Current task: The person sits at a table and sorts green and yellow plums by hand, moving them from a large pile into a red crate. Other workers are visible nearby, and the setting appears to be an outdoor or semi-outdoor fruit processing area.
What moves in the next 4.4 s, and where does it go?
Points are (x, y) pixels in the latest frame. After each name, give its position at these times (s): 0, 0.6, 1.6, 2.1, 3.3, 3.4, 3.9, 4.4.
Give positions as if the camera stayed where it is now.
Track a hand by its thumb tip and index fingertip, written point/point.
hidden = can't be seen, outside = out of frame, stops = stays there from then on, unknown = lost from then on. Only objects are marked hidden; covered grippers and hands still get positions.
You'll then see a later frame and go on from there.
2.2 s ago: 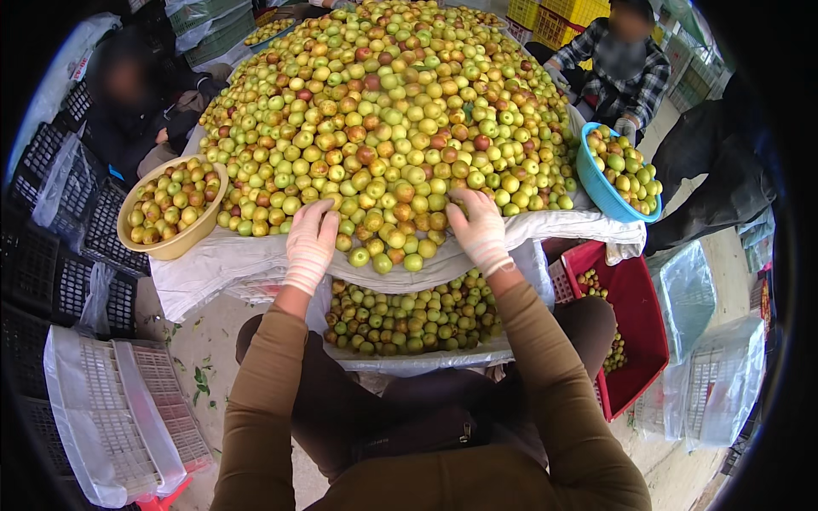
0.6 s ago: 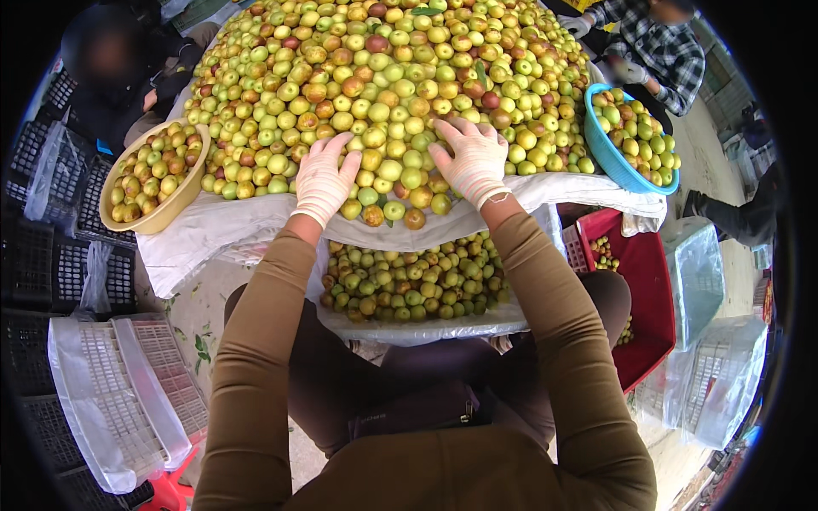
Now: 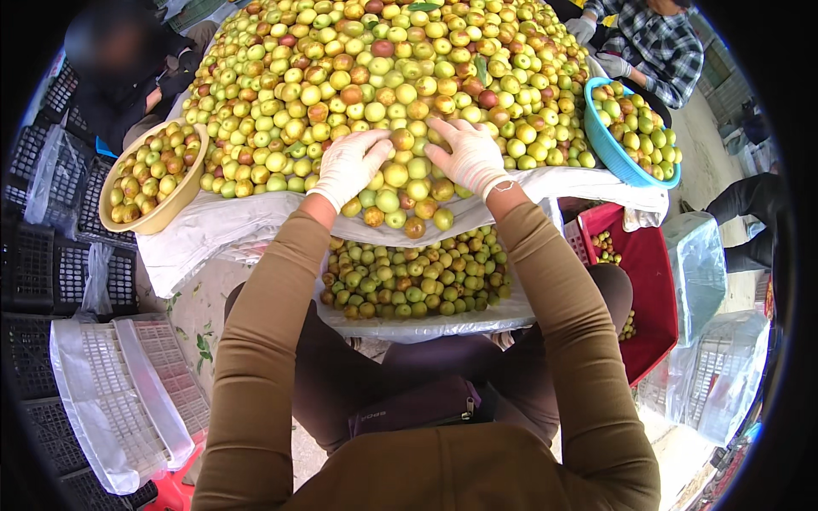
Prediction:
left hand: (387, 146)/(386, 136) (321, 159)/(322, 153) (331, 164)/(330, 151) (295, 144)/(303, 140) (318, 140)/(307, 128) (324, 143)/(315, 132) (320, 148)/(316, 136) (303, 137)/(303, 129)
right hand: (427, 149)/(431, 125) (368, 230)/(363, 223) (379, 162)/(387, 146) (343, 149)/(339, 116) (433, 144)/(447, 120) (431, 147)/(443, 122) (349, 182)/(343, 172) (589, 173)/(597, 179)

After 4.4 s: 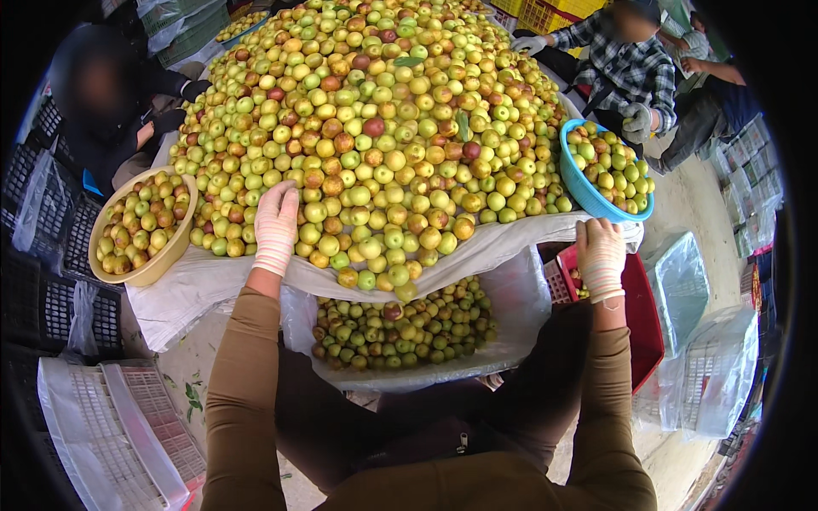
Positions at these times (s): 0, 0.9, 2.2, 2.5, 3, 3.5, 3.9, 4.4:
yellow-green plum: hidden hidden hidden hidden hidden hidden (346, 209) (295, 216)
left hand: (292, 193)/(291, 184) (298, 196)/(295, 186) (366, 228)/(369, 215) (299, 191)/(294, 177) (338, 190)/(343, 179) (347, 224)/(348, 199) (347, 219)/(336, 197) (294, 189)/(300, 187)
right hand: (567, 218)/(574, 223) (402, 233)/(385, 218) (409, 223)/(406, 211) (422, 173)/(425, 155) (404, 177)/(404, 162) (422, 209)/(417, 192) (413, 215)/(409, 186) (427, 180)/(436, 186)

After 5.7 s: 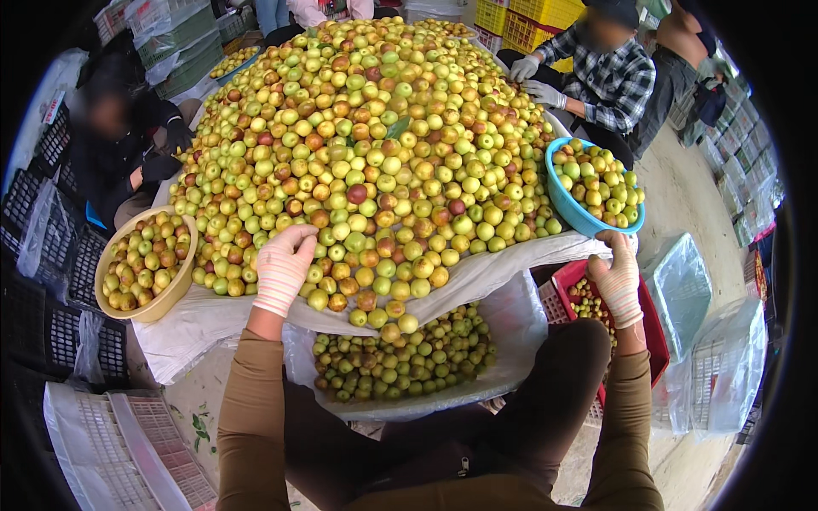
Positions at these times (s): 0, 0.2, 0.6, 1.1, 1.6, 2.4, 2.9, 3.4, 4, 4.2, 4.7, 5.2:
dark red plum: (357, 194) (357, 194) (357, 194) (357, 194) (357, 194) (357, 194) (350, 211) (400, 389) stops
yellow-green plum: hidden hidden hidden hidden hidden hidden hidden (345, 261) (363, 264) (360, 264) hidden hidden
left hand: (314, 240)/(317, 227) (332, 247)/(346, 226) (327, 264)/(331, 243) (337, 283)/(335, 261) (324, 293)/(337, 269) (295, 262)/(302, 241) (308, 286)/(302, 274) (359, 275)/(352, 252) (375, 278)/(370, 250) (367, 279)/(364, 250) (328, 251)/(339, 242) (340, 296)/(354, 285)
right hand: (587, 252)/(588, 234) (467, 257)/(467, 230) (394, 266)/(387, 239) (395, 265)/(392, 251) (390, 276)/(383, 249) (362, 240)/(358, 237) (357, 256)/(350, 244) (411, 269)/(397, 242) (429, 236)/(413, 255) (403, 234)/(409, 235) (384, 229)/(381, 208) (393, 294)/(383, 272)

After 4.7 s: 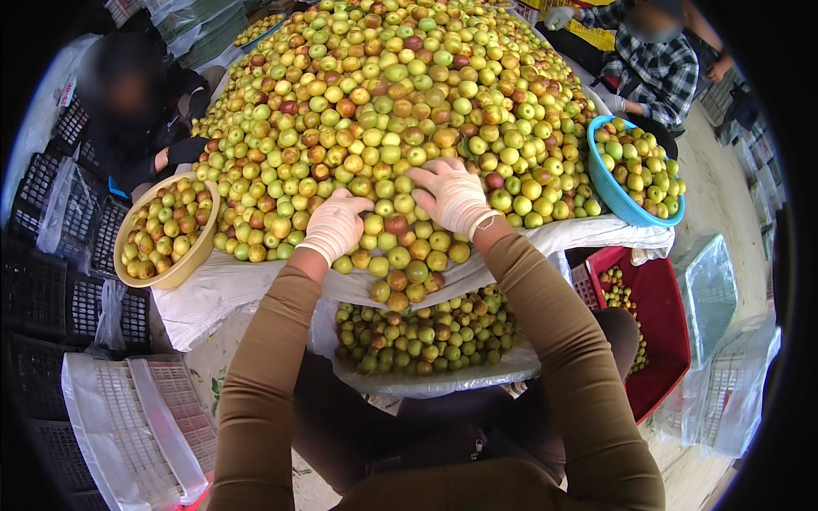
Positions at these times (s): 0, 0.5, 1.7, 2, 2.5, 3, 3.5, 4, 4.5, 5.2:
yellow-orange plum: hidden hidden hidden hidden hidden hidden (464, 323) (479, 314) hidden hidden
left hand: (355, 219)/(367, 210) (365, 266)/(380, 256) (392, 240)/(395, 220) (402, 270)/(407, 244) (403, 269)/(406, 244) (402, 266)/(406, 245) (399, 268)/(404, 244) (397, 273)/(400, 247) (395, 265)/(394, 224) (407, 239)/(399, 213)
right hand: (415, 198)/(413, 176) (422, 267)/(412, 243) (466, 335)/(465, 315) (465, 349)/(461, 338) (393, 331)/(390, 323) (408, 331)/(405, 320) (483, 308)/(455, 314) (484, 299)/(469, 317) (437, 245)/(443, 212) (419, 245)/(422, 213)

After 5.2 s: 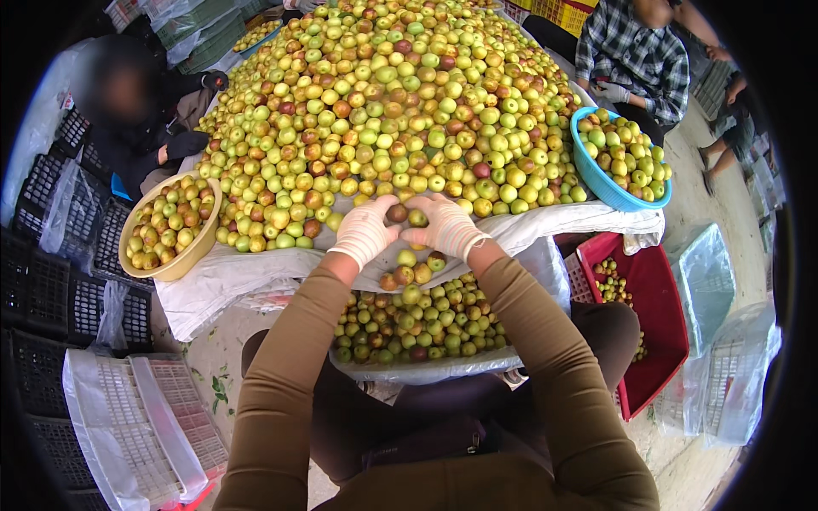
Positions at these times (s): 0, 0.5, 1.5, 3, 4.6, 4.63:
handful of plums: (406, 216) (407, 271) (405, 314) hidden hidden hidden
left hand: (397, 230)/(389, 206) (408, 272)/(393, 261) (414, 285)/(415, 316) (318, 178)/(306, 175) (357, 234)/(336, 197) (358, 236)/(338, 199)
right hand: (408, 235)/(411, 205) (410, 258)/(407, 248) (414, 307)/(416, 296) (429, 318)/(430, 306) (399, 197)/(404, 174) (398, 193)/(402, 174)

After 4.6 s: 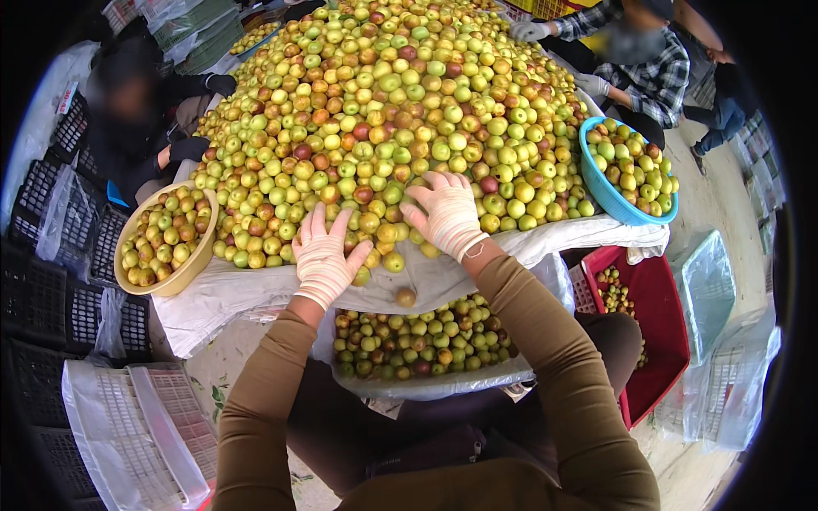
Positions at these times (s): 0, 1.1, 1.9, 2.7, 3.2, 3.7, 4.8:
handful of plums: hidden hidden hidden (412, 227) (399, 242) (418, 262) hidden
left hand: (365, 248)/(344, 209) (335, 183)/(333, 176) (370, 178)/(362, 156) (379, 243)/(361, 201) (379, 242)/(375, 214) (412, 282)/(411, 258) (429, 364)/(416, 314)
right hand: (407, 205)/(411, 185) (544, 211)/(544, 205) (425, 178)/(415, 191) (586, 248)/(575, 246) (439, 228)/(435, 198) (420, 276)/(420, 245) (435, 362)/(427, 340)

